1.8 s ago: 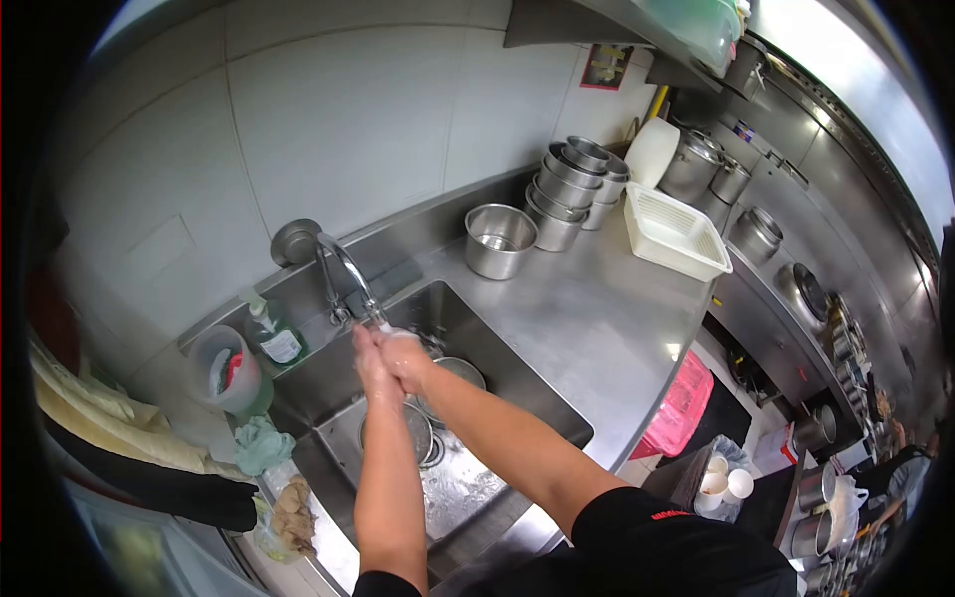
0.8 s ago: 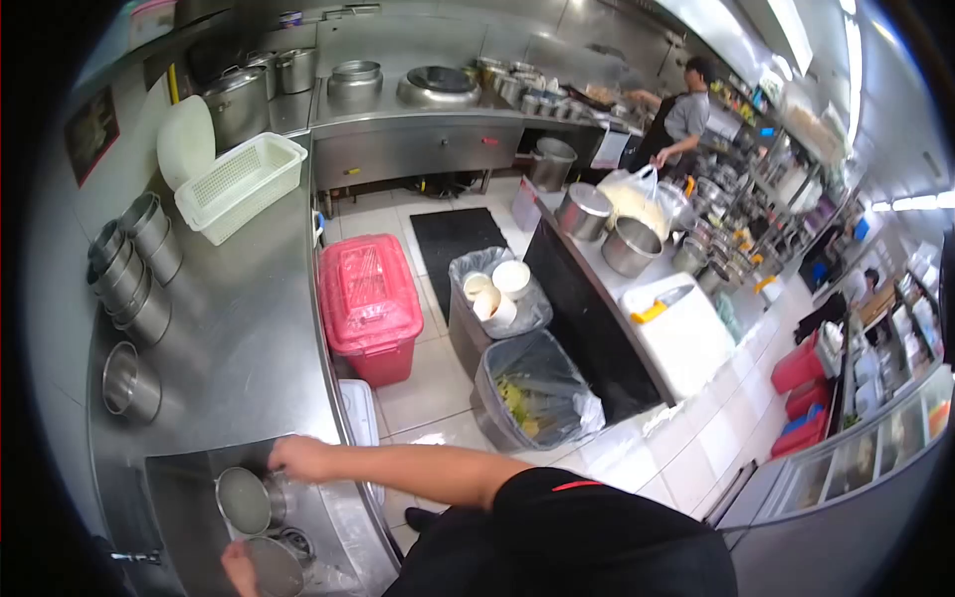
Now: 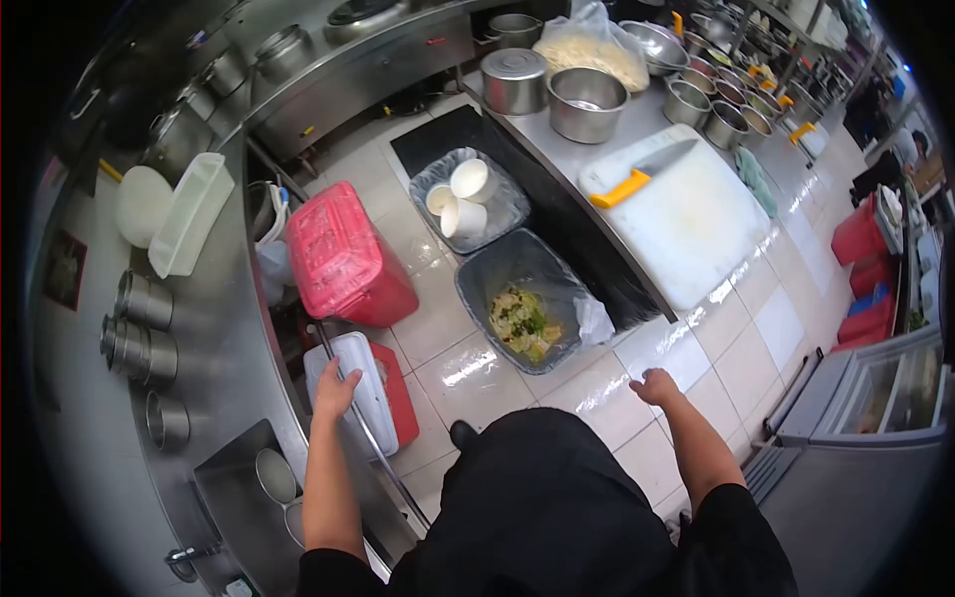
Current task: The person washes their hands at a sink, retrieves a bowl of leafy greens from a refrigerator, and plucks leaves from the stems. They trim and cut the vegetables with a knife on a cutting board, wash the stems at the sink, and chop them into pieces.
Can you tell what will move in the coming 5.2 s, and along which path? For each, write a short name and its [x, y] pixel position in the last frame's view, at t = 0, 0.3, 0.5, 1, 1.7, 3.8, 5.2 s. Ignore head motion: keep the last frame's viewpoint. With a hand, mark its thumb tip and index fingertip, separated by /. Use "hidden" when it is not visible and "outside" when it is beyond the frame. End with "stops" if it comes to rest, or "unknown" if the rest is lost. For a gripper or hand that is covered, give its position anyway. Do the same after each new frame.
steel bowl of leafy greens: hidden hidden hidden hidden hidden outside [780, 202]
crumpled white plastic scrap: [592, 318] [592, 318] [592, 318] [593, 325] [525, 325] stops
left hand: [358, 375]/[334, 360] [414, 325]/[392, 308] [433, 277]/[417, 261] [391, 302]/[384, 304] [511, 302]/[506, 296] [689, 579]/[688, 562] [606, 381]/[584, 363]
right hand: [629, 385]/[645, 379] [618, 321]/[624, 311] [635, 257]/[644, 250] [567, 338]/[579, 341] [616, 310]/[616, 312] outside [787, 234]/[806, 237]

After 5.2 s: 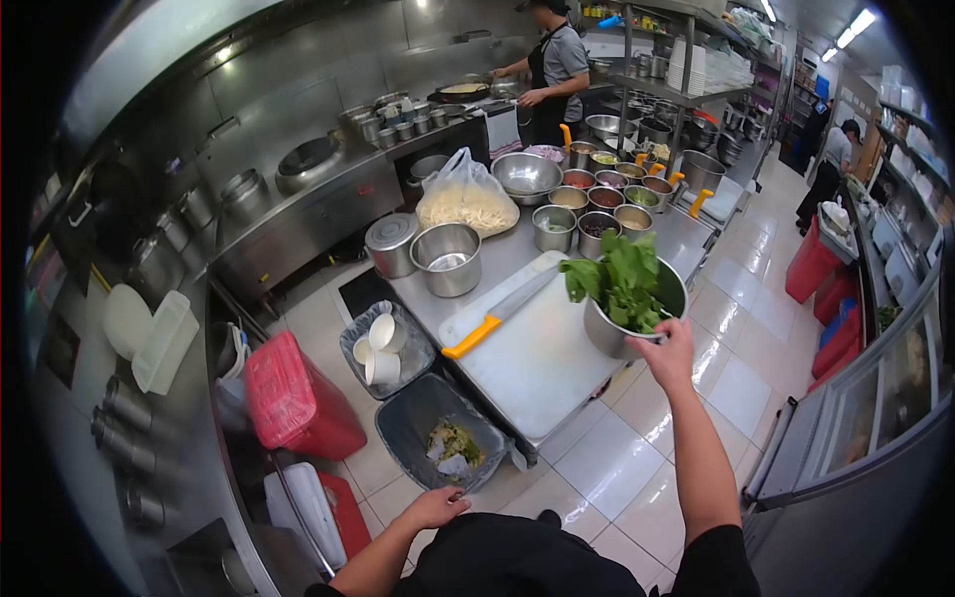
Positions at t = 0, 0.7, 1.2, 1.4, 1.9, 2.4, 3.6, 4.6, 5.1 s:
steel bowl of leafy greens: [634, 306] [612, 290] [612, 303] stops
bok choy head: hidden hidden hidden hidden hidden [620, 290] [375, 341] [369, 367] [386, 348]
large leafy bok choy: [619, 273] [619, 273] [621, 267] [624, 267] [620, 248] [613, 244] [595, 278] stops
left hand: [469, 504]/[459, 490] [506, 339]/[504, 321] [581, 299]/[574, 271] [583, 289]/[580, 264] [610, 287]/[596, 270] [599, 276]/[594, 265] [373, 348]/[384, 347] [378, 366]/[389, 375] [375, 370]/[390, 369]
right hand: [632, 342]/[660, 336] [572, 296]/[596, 255] [637, 263]/[644, 262] [643, 254]/[650, 249] [649, 246]/[666, 231] [636, 267]/[634, 274] [385, 366]/[400, 352] [420, 403]/[430, 388] [390, 373]/[392, 364]

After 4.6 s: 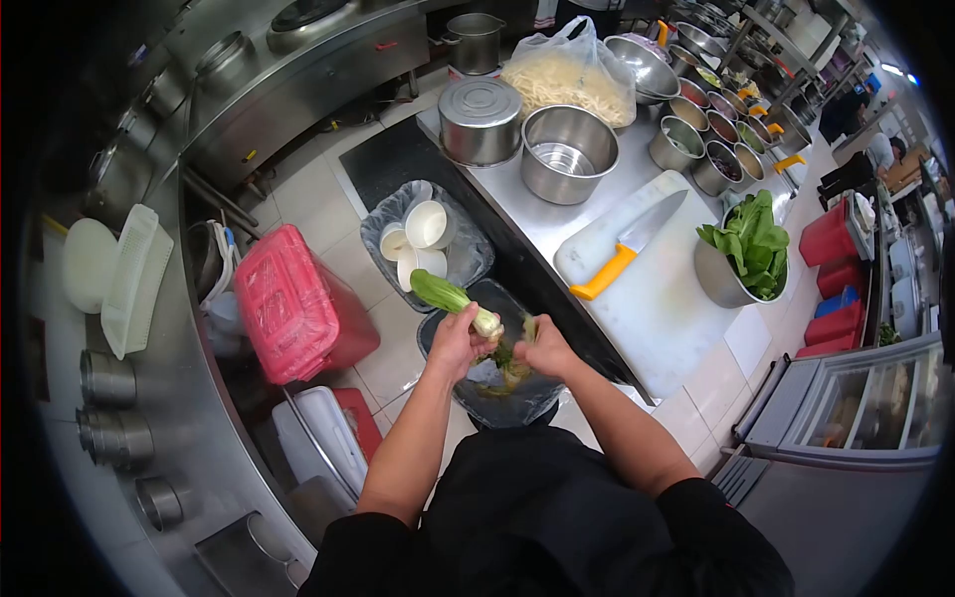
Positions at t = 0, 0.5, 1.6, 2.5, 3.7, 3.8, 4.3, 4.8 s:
yellow-handled knife: [630, 246] [630, 246] [630, 246] [630, 246] [630, 246] [630, 246] [630, 246] [608, 254]
bok choy head: [455, 301] [493, 281] [461, 298] [483, 297] [482, 299] [539, 288] [657, 322] [651, 318]
left hand: [474, 303]/[484, 311] [476, 313]/[493, 307] [470, 317]/[481, 303] [499, 320]/[501, 304] [486, 317]/[493, 314] [507, 330]/[505, 322] [602, 293]/[596, 260] [587, 297]/[580, 271]
right hand: [519, 346]/[528, 323] [512, 324]/[504, 305] [522, 343]/[532, 321] [509, 336]/[511, 311] [530, 343]/[530, 307] [532, 342]/[516, 313] [650, 312]/[655, 293] [639, 308]/[647, 292]

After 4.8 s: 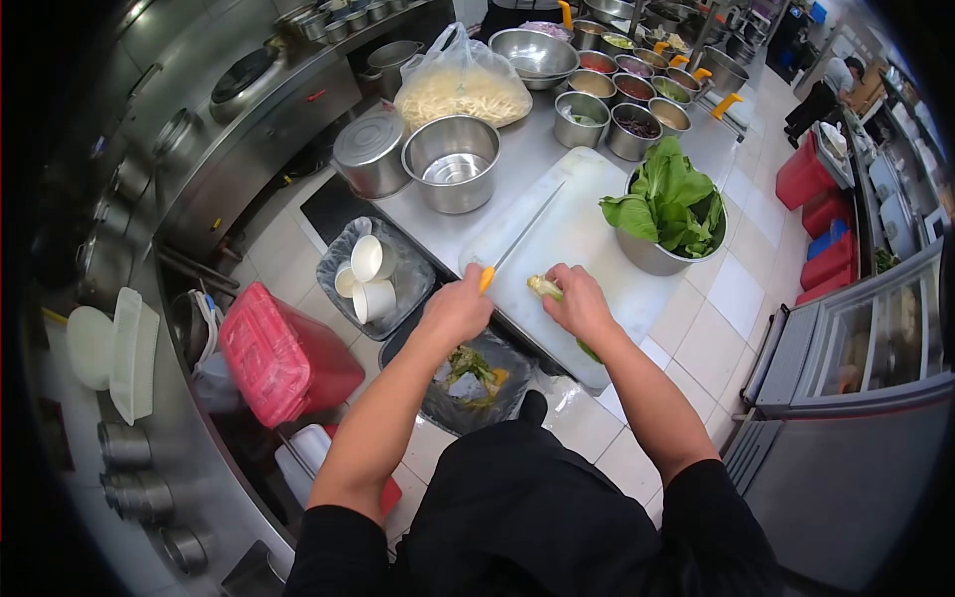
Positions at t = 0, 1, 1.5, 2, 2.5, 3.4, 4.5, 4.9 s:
yellow-handled knife: [510, 251] [493, 332] [443, 341] [405, 355] [486, 318] [525, 294] [420, 341] [372, 368]
bok choy head: [564, 306] [559, 288] [567, 250] [564, 252] [563, 250] [563, 250] [572, 271] [483, 156]
left hand: [482, 299]/[474, 276] [476, 371]/[465, 366] [420, 408]/[411, 389] [359, 430]/[353, 406] [451, 374]/[435, 367] [502, 334]/[487, 329] [400, 391]/[399, 392] [364, 419]/[364, 424]
right hand: [548, 299]/[553, 281] [555, 296]/[556, 282] [551, 276]/[542, 265] [557, 288]/[560, 268] [551, 286]/[556, 272] [553, 287]/[557, 275] [553, 276]/[549, 257] [455, 148]/[442, 123]

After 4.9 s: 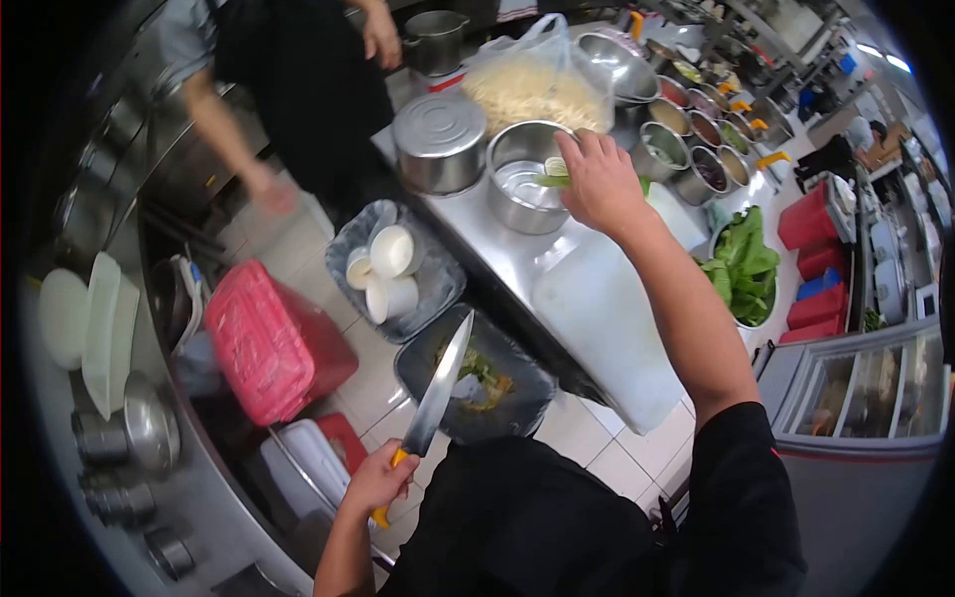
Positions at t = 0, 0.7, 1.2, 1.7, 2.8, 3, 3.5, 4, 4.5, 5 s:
yellow-handled knife: [431, 406] [420, 396] [555, 280] [610, 257] [603, 276] stops
bok choy head: [575, 178] [516, 173] stops
bok choy head: hidden hidden hidden [751, 299] [738, 264] [623, 296] [450, 348] [443, 359] [461, 341] [443, 364]
left hand: [417, 459]/[413, 461] [406, 453]/[402, 452] [534, 355]/[536, 317] [599, 341]/[603, 297] [720, 323]/[707, 276] [609, 344]/[615, 320] [455, 379]/[467, 373] [443, 374]/[460, 372] [461, 374]/[465, 365] [459, 389]/[464, 370]
right hand: [573, 174]/[566, 142] [612, 262]/[624, 248] [613, 363]/[621, 349] [759, 324]/[764, 313] [773, 272]/[761, 268] [667, 296]/[649, 304] [463, 405]/[481, 377] [467, 410]/[477, 394] [468, 392]/[476, 378] [484, 385]/[480, 382]

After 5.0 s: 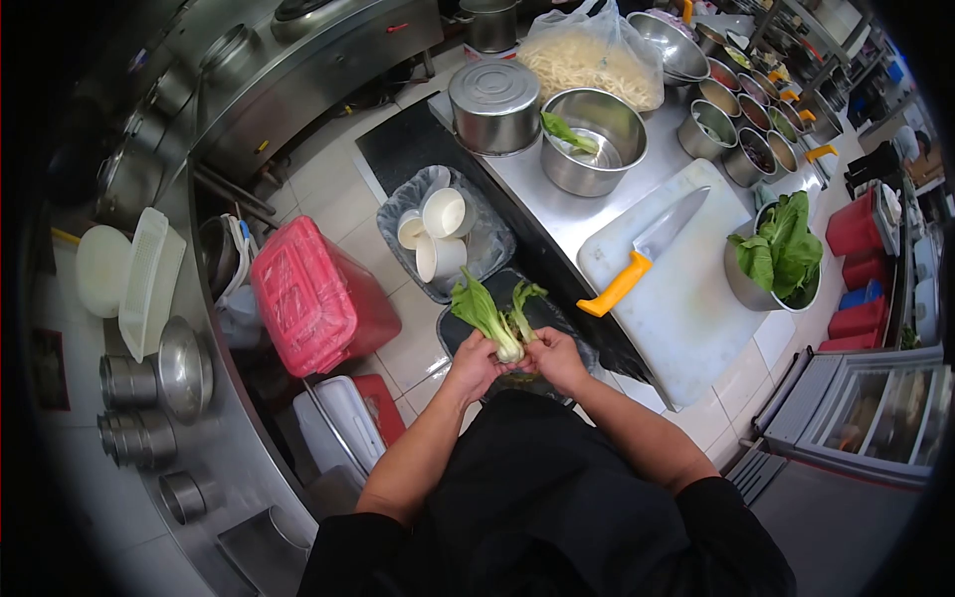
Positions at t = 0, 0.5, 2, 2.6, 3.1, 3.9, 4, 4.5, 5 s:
yellow-handled knife: [648, 251] [648, 251] [648, 251] [650, 240] [611, 322] [563, 314] [547, 321] [560, 328] [580, 331]
bok choy head: [486, 318] [487, 322] [594, 302] [684, 325] [684, 328] [685, 288] [686, 288] [686, 275] [691, 275]
left hand: [499, 343]/[507, 325] [502, 340]/[505, 323] [533, 302]/[558, 305] [612, 306]/[627, 260] [581, 375]/[575, 345] [555, 358]/[534, 358] [528, 378]/[509, 377] [526, 381]/[508, 375] [548, 369]/[532, 362]
right hand: [525, 343]/[522, 340] [510, 359]/[512, 334] [567, 349]/[562, 302] [653, 320]/[667, 298] [658, 315]/[668, 298] [668, 320]/[662, 298] [664, 322]/[663, 298] [662, 311]/[668, 300] [663, 309]/[671, 301]

